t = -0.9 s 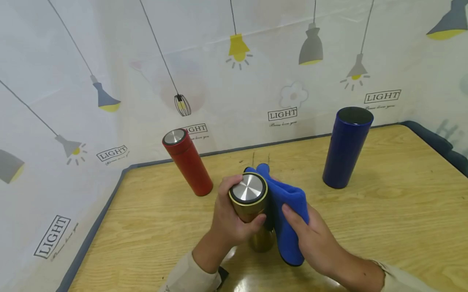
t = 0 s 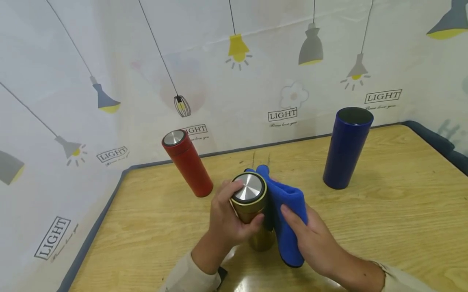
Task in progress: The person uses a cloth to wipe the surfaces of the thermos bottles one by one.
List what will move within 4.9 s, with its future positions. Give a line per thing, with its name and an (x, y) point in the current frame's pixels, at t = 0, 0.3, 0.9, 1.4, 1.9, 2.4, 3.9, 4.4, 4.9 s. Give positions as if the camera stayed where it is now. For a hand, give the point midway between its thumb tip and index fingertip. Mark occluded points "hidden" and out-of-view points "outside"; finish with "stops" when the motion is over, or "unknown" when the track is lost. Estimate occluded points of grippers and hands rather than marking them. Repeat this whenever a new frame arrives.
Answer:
blue cleaning cloth: (285, 213) (286, 214) (285, 221) (285, 220) (287, 219) (284, 223) (285, 229) (284, 222) (285, 218)
right hand: (274, 190) (274, 191) (270, 194) (270, 194) (272, 195) (271, 198) (267, 199) (272, 200) (274, 202)

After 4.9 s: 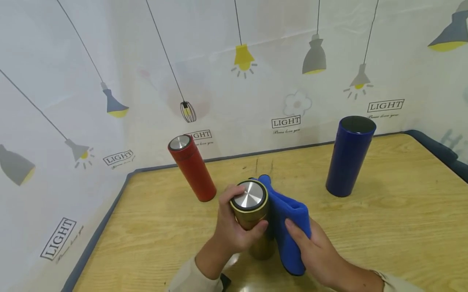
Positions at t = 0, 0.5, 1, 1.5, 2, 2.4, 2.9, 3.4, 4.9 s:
blue cleaning cloth: (288, 223) (289, 223) (288, 225) (290, 219) (288, 221) (287, 222) (286, 221) (287, 223) (258, 193)
right hand: (277, 207) (278, 207) (275, 208) (283, 204) (279, 205) (278, 205) (276, 204) (274, 201) (251, 205)

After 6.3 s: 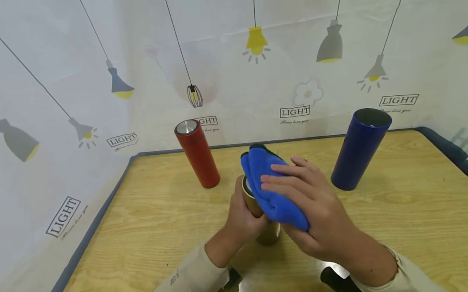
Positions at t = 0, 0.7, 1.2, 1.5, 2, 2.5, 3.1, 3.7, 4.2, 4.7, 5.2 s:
right hand: (268, 196) (259, 196) (261, 198) (258, 199) stops

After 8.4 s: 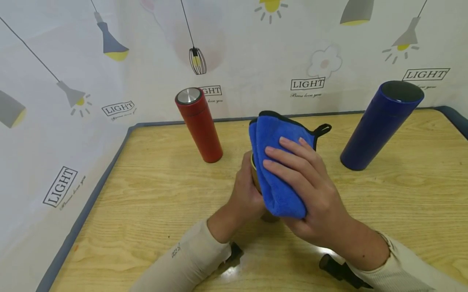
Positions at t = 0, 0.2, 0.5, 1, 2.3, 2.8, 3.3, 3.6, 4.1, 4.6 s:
gold thermos bottle: (263, 187) (263, 187) (264, 187) (266, 186) (256, 176) (239, 171) (238, 173) (242, 174) (249, 146) (253, 131)
blue cleaning cloth: (282, 161) (281, 161) (282, 162) (283, 160) (292, 182) (282, 189) (277, 193) (280, 190) (305, 170) (326, 182)
left hand: (272, 168) (272, 168) (272, 168) (273, 168) (258, 162) (238, 159) (237, 167) (242, 168) (249, 131) (252, 111)
right hand: (268, 180) (268, 179) (268, 179) (278, 169) (281, 149) (273, 159) (270, 164) (274, 158) (309, 141) (328, 150)

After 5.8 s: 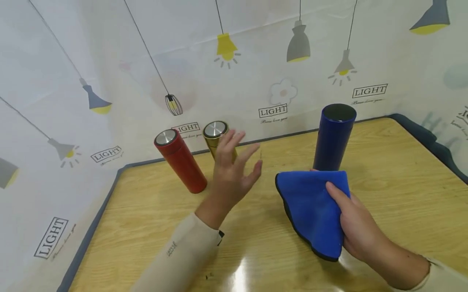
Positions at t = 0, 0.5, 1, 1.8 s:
blue cleaning cloth: (314, 208) (325, 221) (330, 224) hidden
left hand: (257, 150) (313, 119) (333, 118) unknown
right hand: (315, 176) (326, 192) (332, 196) unknown

